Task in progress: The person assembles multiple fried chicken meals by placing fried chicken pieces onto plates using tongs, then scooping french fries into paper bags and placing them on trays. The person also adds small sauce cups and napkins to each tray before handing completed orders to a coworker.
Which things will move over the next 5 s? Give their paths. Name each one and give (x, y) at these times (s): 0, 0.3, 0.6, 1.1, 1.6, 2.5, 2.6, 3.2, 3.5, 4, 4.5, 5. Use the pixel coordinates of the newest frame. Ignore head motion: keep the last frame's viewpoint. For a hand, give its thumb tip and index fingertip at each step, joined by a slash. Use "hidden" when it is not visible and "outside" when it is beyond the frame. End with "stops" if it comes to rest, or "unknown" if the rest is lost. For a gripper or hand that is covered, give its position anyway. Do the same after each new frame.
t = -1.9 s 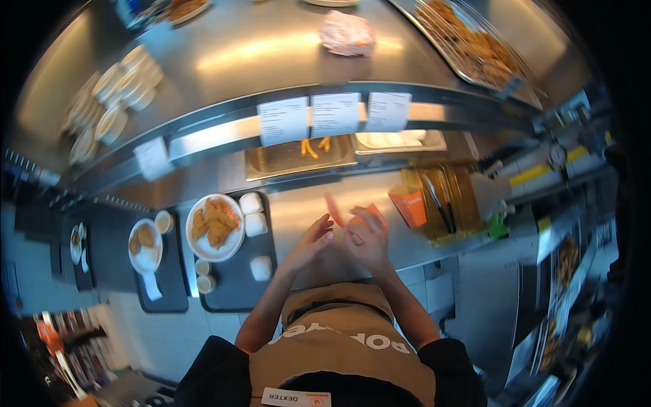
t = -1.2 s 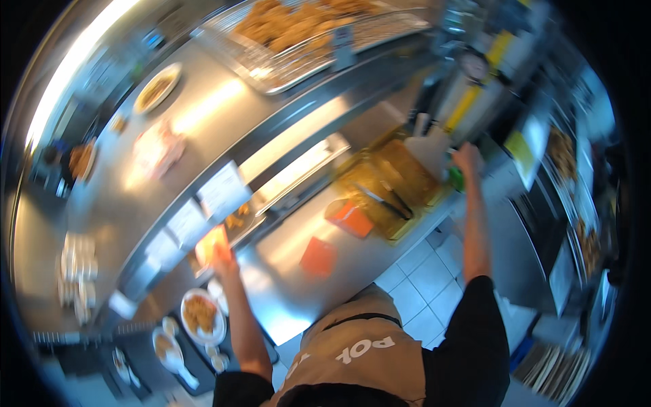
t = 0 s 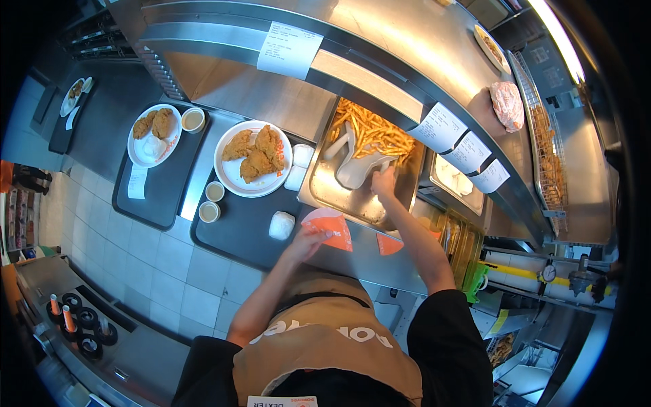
orange paper fry bag: (329, 229) (316, 213) (303, 197) (360, 182) (362, 172) (370, 172) (369, 170) (360, 164) (324, 155) (322, 162) (327, 171) (362, 176)
white plastic fry scoop: (356, 166) (358, 168) (360, 163) (366, 144) (373, 142) (375, 144) (380, 143) (387, 134) (389, 154) (354, 158) (376, 151) (372, 144)
left hand: (328, 234)/(334, 220) (314, 221)/(313, 218) (302, 202)/(301, 195) (361, 184)/(356, 175) (361, 173)/(362, 156) (369, 174)/(374, 159) (371, 174)/(375, 159) (371, 175)/(368, 153) (329, 174)/(328, 139) (322, 192)/(325, 148) (335, 189)/(331, 163) (372, 188)/(369, 166)
right hand: (376, 171)/(383, 172) (375, 176)/(381, 172) (379, 177)/(383, 174) (397, 149)/(405, 138) (401, 154)/(407, 143) (401, 157)/(408, 147) (405, 155)/(413, 146) (417, 138)/(418, 135) (409, 158)/(411, 158) (371, 174)/(374, 170) (398, 157)/(402, 151) (401, 148)/(403, 141)

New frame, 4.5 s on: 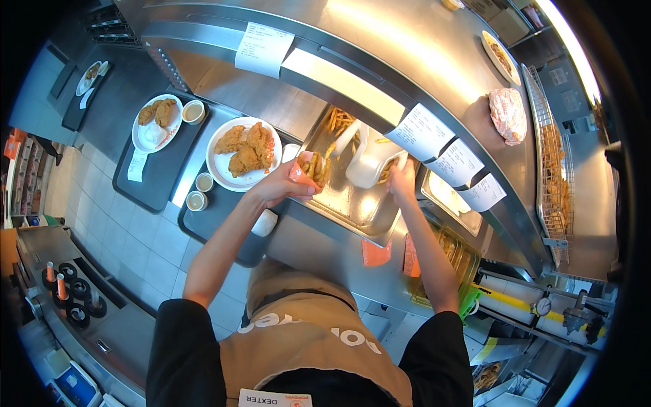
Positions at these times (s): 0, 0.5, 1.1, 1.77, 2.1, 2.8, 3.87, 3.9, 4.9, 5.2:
orange paper fry bag: (309, 172) (346, 181) (345, 175) (342, 169) (321, 162) (252, 187) (262, 192) stops
orange paper fry bag: (376, 252) (376, 252) (376, 252) (376, 252) (376, 252) (376, 252) (373, 255) (370, 255) (333, 238) (327, 234)
white plastic fry scoop: (371, 158) (367, 151) (363, 145) (377, 138) (378, 143) (382, 174) (352, 203) (356, 197) (361, 162) (360, 164)
left hand: (314, 191)/(316, 164) (355, 194)/(356, 171) (352, 188)/(353, 163) (347, 182)/(345, 157) (329, 177)/(329, 150) (250, 198)/(253, 173) (360, 260)/(365, 255) (359, 259)/(363, 255) (323, 237)/(324, 229) (315, 235)/(314, 227)
right hand: (392, 166)/(397, 160) (394, 155)/(397, 149) (391, 150)/(388, 152) (406, 136)/(405, 138) (405, 142)/(401, 146) (398, 194)/(400, 192) (374, 200)/(376, 205) (375, 196)/(377, 201) (373, 185)/(376, 182) (375, 183)/(378, 181)

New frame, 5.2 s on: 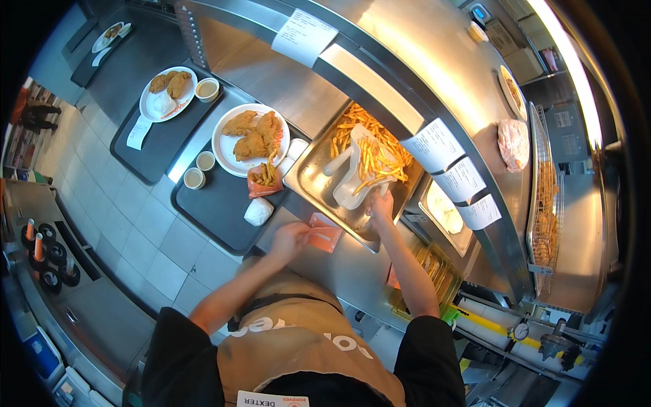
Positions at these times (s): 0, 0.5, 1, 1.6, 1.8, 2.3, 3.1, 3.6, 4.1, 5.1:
orange paper fry bag: (322, 232) (335, 211) (342, 208) (360, 178) (359, 177) (359, 181) (361, 169) (343, 169) (346, 162) (261, 187)
white plastic fry scoop: (362, 171) (360, 159) (358, 159) (370, 146) (371, 147) (369, 156) (398, 158) (386, 145) (396, 155) (384, 159)
left hand: (308, 232)/(309, 224) (329, 217)/(326, 209) (336, 214)/(334, 209) (350, 184)/(365, 161) (351, 183)/(365, 161) (359, 189)/(365, 171) (363, 181)/(366, 160) (343, 179)/(348, 159) (342, 175)/(358, 157) (257, 199)/(257, 181)
right hand: (374, 191)/(377, 190) (379, 175)/(383, 172) (380, 171)/(384, 170) (395, 163)/(398, 159) (392, 165)/(396, 160) (392, 166)/(397, 163) (421, 158)/(428, 153) (410, 154)/(409, 155) (420, 166)/(419, 168) (401, 172)/(406, 171)

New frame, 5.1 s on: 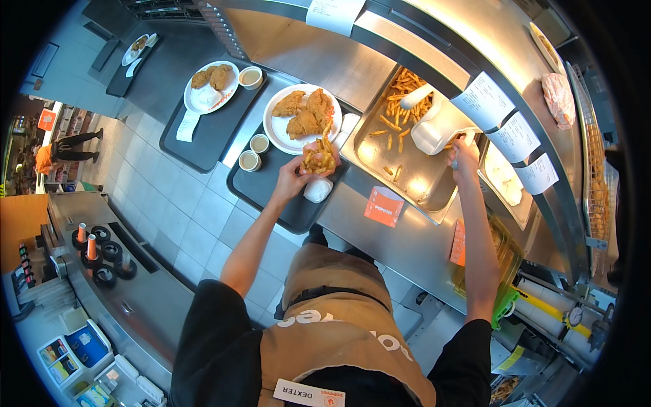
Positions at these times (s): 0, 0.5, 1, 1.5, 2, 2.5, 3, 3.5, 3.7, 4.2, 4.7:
orange paper fry bag: (384, 207) (384, 207) (388, 208) (367, 217) (339, 189) (358, 164) (400, 162) (420, 142) (421, 142) (415, 142) (414, 143)
white plastic fry scoop: (437, 126) (442, 131) (413, 184) (421, 130) (416, 136) (417, 141) (425, 129) (432, 114) (432, 115) (429, 116) (430, 122)
left hand: (314, 176)/(313, 158) (313, 175)/(303, 159) (378, 205)/(372, 190) (357, 225)/(360, 219) (335, 191)/(337, 187) (355, 164)/(354, 158) (402, 164)/(397, 154) (411, 149)/(421, 135) (410, 145)/(424, 131) (410, 145)/(419, 132) (418, 152)/(422, 134)
right hand: (456, 138)/(460, 138) (460, 144)/(464, 142) (433, 184)/(432, 190) (434, 144)/(436, 147) (428, 158)/(432, 156) (433, 160)/(436, 157) (445, 140)/(448, 139) (453, 135)/(458, 133) (454, 132)/(459, 130) (449, 132)/(454, 129) (450, 132)/(452, 131)

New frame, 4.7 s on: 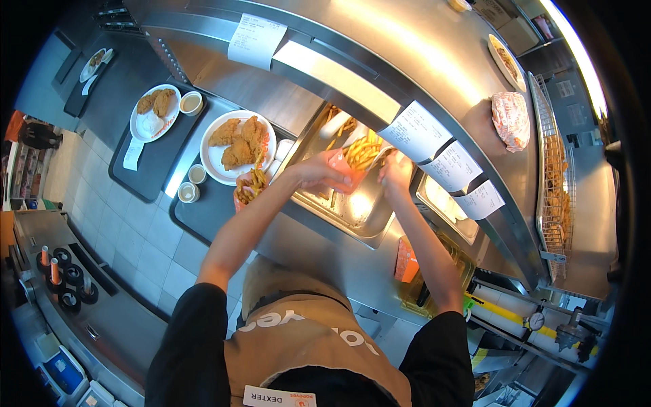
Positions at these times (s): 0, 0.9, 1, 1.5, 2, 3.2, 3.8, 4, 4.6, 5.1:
orange paper fry bag: (346, 172) (335, 165) (337, 162) (347, 163) (348, 161) (244, 203) (254, 209) (252, 211) (264, 193) (264, 193)
white plastic fry scoop: (368, 146) (381, 150) (384, 167) (391, 306) (460, 309) hidden hidden hidden hidden hidden
white paper order ticket: (256, 41) (256, 41) (256, 41) (256, 41) (256, 41) (256, 41) (256, 41) (256, 41) (249, 54) (234, 193)
white wrapped rice ball: (248, 229) (248, 229) (248, 229) (248, 229) hidden (242, 235) (241, 237) (259, 218) stops
left hand: (350, 181)/(357, 160) (341, 174)/(347, 153) (340, 170)/(345, 152) (349, 167)/(358, 149) (349, 174)/(356, 147) (243, 212)/(239, 196) (246, 217)/(244, 201) (237, 216)/(233, 201) (237, 75)/(225, 63) (201, 215)/(197, 211)
right hand: (389, 154)/(391, 154) (413, 149)/(413, 150) (411, 169)/(410, 172) (401, 316)/(398, 314) (455, 309)/(455, 311) (239, 236)/(253, 217) (243, 246)/(261, 237) (261, 239)/(280, 228) (270, 219)/(279, 210) (265, 221)/(276, 211)

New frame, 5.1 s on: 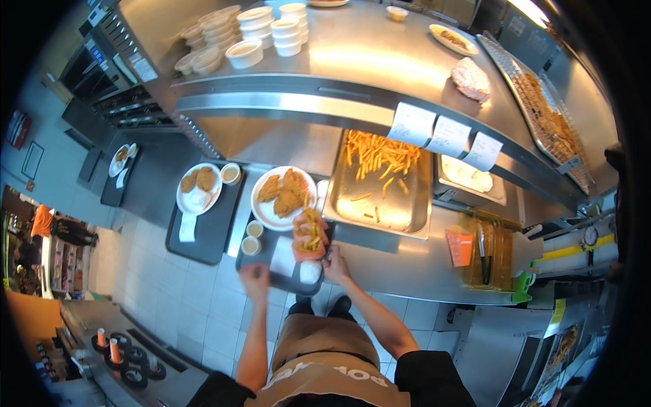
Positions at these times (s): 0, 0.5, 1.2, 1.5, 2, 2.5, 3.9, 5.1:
dark tray with three-piece chicken meal: (284, 236) (275, 229) (216, 217) (199, 214) (180, 208) (177, 205) (163, 208) (163, 208)
dark tray with two-piece chicken meal: (203, 215) (202, 213) (155, 201) (146, 198) (141, 193) stops
left hand: (265, 268)/(260, 266) (187, 255)/(193, 247) (146, 238)/(150, 234) (137, 233)/(142, 232) (135, 231)/(140, 227) (162, 212)/(156, 215) (135, 307)/(137, 296) (132, 347)/(133, 347)
right hand: (324, 259)/(331, 248) (312, 260)/(317, 247) (249, 245)/(254, 232) (228, 240)/(234, 228) (206, 225)/(212, 215) (212, 232)/(215, 216) (253, 292)/(254, 288) (177, 305)/(178, 305)

